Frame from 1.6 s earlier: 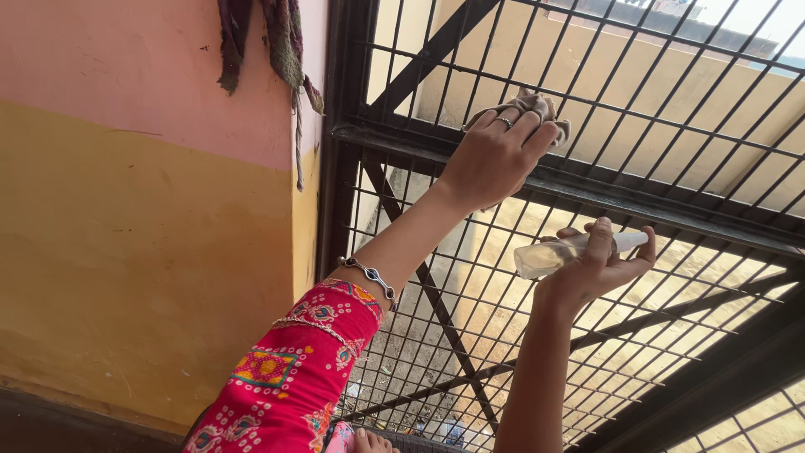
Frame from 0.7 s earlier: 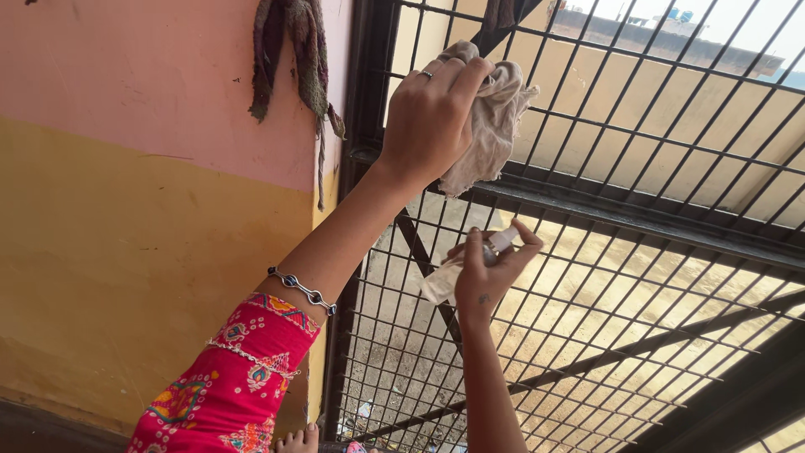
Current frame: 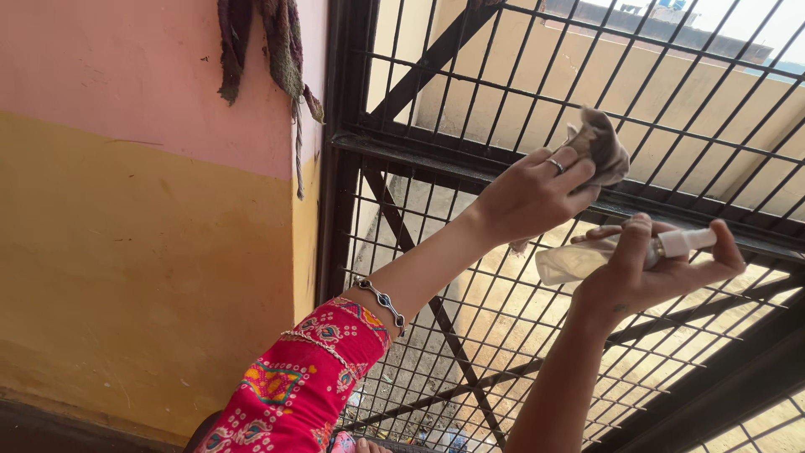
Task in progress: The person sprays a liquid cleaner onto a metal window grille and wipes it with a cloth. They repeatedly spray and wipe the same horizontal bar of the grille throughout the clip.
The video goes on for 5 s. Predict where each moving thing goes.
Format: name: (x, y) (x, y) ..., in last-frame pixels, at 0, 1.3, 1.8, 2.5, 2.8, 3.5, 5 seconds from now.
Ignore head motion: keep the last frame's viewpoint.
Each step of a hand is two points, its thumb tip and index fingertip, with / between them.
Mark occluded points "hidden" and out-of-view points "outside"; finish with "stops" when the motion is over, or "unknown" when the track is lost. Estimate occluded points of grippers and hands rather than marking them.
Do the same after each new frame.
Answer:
grey-beige cleaning cloth: (597, 154) (359, 172) (482, 198) (379, 171) (357, 165) (355, 182) (454, 177)
clear spray bottle: (610, 255) (539, 204) (539, 205) (540, 201) (539, 200) (546, 197) (558, 206)
left hand: (580, 195)/(585, 186) (369, 186)/(363, 171) (484, 214)/(489, 204) (402, 183)/(358, 158) (353, 172)/(342, 160) (352, 202)/(347, 185) (471, 193)/(478, 177)
right hand: (630, 231)/(705, 228) (519, 170)/(553, 128) (515, 170)/(548, 127) (520, 166)/(553, 127) (522, 165)/(554, 124) (529, 162)/(562, 121) (531, 172)/(556, 127)

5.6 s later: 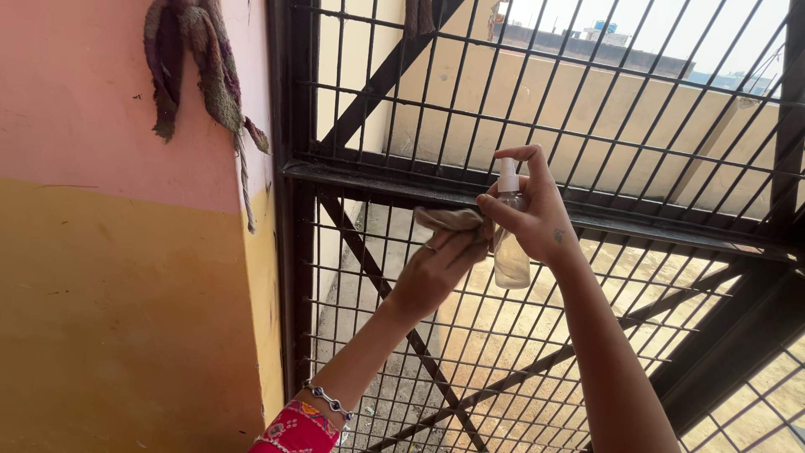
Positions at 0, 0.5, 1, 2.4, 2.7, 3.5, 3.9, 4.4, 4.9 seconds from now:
grey-beige cleaning cloth: (450, 221) (354, 204) (409, 210) (436, 223) (438, 227) (443, 228) (548, 231) (477, 237) hidden
clear spray bottle: (511, 228) (510, 227) (508, 227) (525, 219) (532, 216) (579, 228) (593, 232) (599, 249) (624, 254)
left hand: (477, 256)/(483, 246) (334, 220)/(344, 199) (438, 232)/(420, 199) (455, 240)/(434, 222) (481, 245)/(460, 223) (480, 223)/(465, 213) (580, 255)/(573, 249) (428, 236)/(422, 225) (603, 242)/(621, 241)
right hand: (480, 198)/(500, 153) (479, 198)/(499, 155) (478, 202)/(495, 157) (494, 191)/(491, 146) (500, 186)/(493, 145) (541, 202)/(543, 158) (553, 209)/(558, 163) (549, 230)/(553, 184) (573, 231)/(585, 183)

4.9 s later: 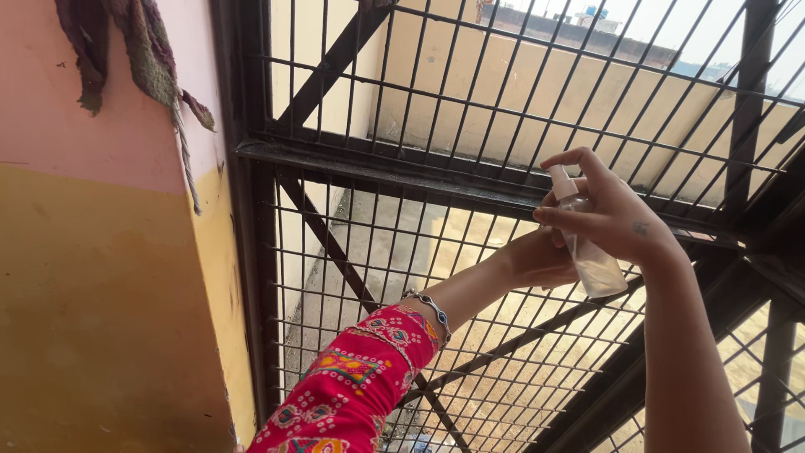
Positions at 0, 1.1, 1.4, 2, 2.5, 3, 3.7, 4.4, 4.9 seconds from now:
grey-beige cleaning cloth: hidden (442, 206) (511, 213) (560, 221) (446, 204) (523, 190) (536, 188) (469, 206) (599, 193)
clear spray bottle: (586, 237) (575, 233) (579, 237) (612, 235) (588, 231) (603, 229) (636, 219) (606, 213) (652, 207)
left hand: (572, 226)/(589, 225) (424, 221)/(433, 209) (529, 253)/(540, 239) (534, 238)/(540, 229) (431, 221)/(447, 214) (510, 197)/(517, 184) (513, 198)/(516, 188) (444, 215)/(467, 206) (615, 237)/(612, 228)
right hand: (537, 215)/(551, 167) (530, 212)/(542, 166) (534, 216)/(542, 163) (571, 212)/(590, 169) (543, 209)/(559, 161) (566, 198)/(590, 159) (616, 180)/(644, 147) (584, 177)/(609, 139) (640, 167)/(666, 136)

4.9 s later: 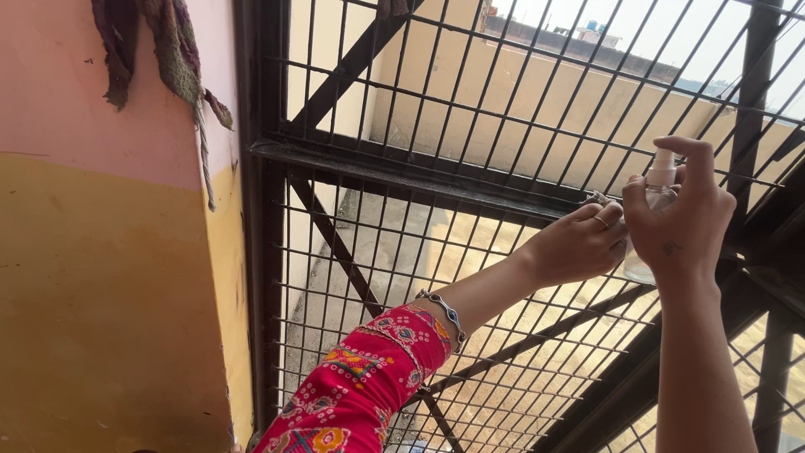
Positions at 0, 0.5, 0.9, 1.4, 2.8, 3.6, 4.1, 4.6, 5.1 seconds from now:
grey-beige cleaning cloth: (600, 204) (539, 200) (458, 198) hidden (476, 212) (604, 195) (508, 193) (580, 185) (596, 172)
clear spray bottle: (650, 218) (615, 225) (596, 219) (578, 195) (575, 214) (640, 213) (618, 224) (608, 188) (595, 144)
left hand: (615, 246)/(612, 237) (545, 223)/(531, 212) (458, 211)/(462, 194) (609, 254)/(615, 238) (473, 206)/(480, 194) (607, 219)/(616, 200) (505, 204)/(501, 200) (592, 204)/(581, 175) (605, 189)/(590, 151)
right hand: (639, 179)/(663, 151) (600, 192)/(617, 161) (579, 183)/(597, 151) (556, 160)/(571, 123) (568, 172)/(587, 138) (652, 164)/(669, 137) (622, 182)/(637, 155) (637, 152)/(662, 136) (696, 133)/(676, 112)

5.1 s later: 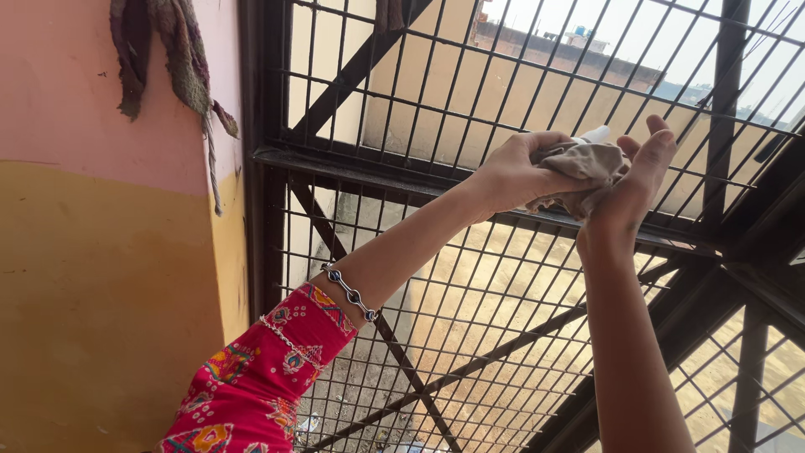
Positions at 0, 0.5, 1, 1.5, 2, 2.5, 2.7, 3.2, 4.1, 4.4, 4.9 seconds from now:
grey-beige cleaning cloth: (582, 172) (560, 125) (636, 222) (708, 291) (578, 270) (567, 259) (569, 252) (548, 250) (588, 258) (474, 241) (590, 259)
clear spray bottle: (581, 145) (511, 169) (566, 215) (547, 155) (583, 170) (564, 184) (556, 186) (555, 190) stops
left hand: (590, 188)/(577, 152) (575, 144)/(538, 114) (585, 252)/(572, 186) (561, 186)/(539, 137) (591, 190)/(580, 146) (580, 184)/(583, 156) (573, 182)/(579, 160) (573, 188)/(573, 168) (575, 188)/(575, 169) (576, 191)/(575, 172) (577, 196)/(577, 175)
right hand: (676, 136)/(658, 115) (548, 131)/(560, 106) (676, 217)/(693, 215) (727, 289)/(760, 301) (546, 237)/(548, 239) (508, 234)/(523, 222) (524, 243)/(537, 233) (549, 249)/(558, 242) (592, 251)/(600, 248) (441, 244)/(451, 233) (612, 258)/(617, 250)

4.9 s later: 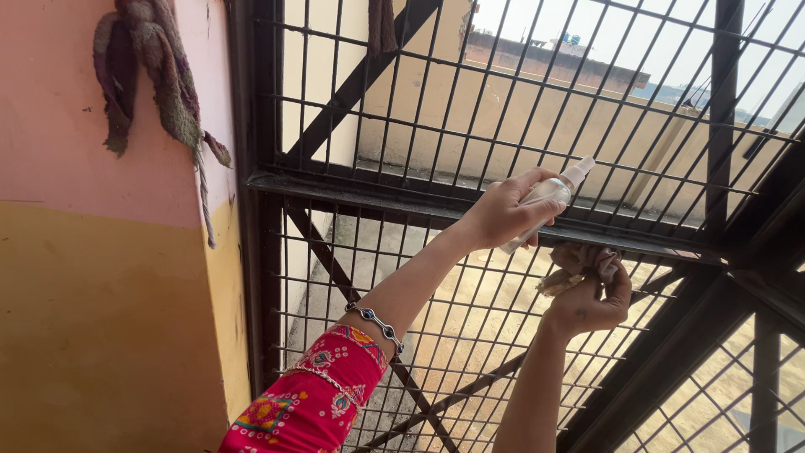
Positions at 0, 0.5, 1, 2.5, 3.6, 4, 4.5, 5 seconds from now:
grey-beige cleaning cloth: (581, 266) (485, 255) (500, 262) (544, 250) (541, 258) (633, 264) (537, 265) (607, 263)
clear spray bottle: (545, 203) (541, 204) (539, 203) (530, 201) (529, 200) (536, 203) (537, 206) (536, 210)
left hand: (561, 206)/(561, 185) (556, 204)/(557, 185) (556, 201)/(552, 180) (563, 200)/(553, 159) (558, 196)/(555, 157) (562, 204)/(556, 160) (565, 206)/(558, 165) (565, 214)/(561, 172)
right hand: (602, 263)/(606, 255) (468, 245)/(471, 239) (517, 254)/(518, 243) (541, 252)/(545, 241) (533, 254)/(538, 245) (638, 265)/(647, 252) (507, 257)/(511, 244) (594, 260)/(609, 252)

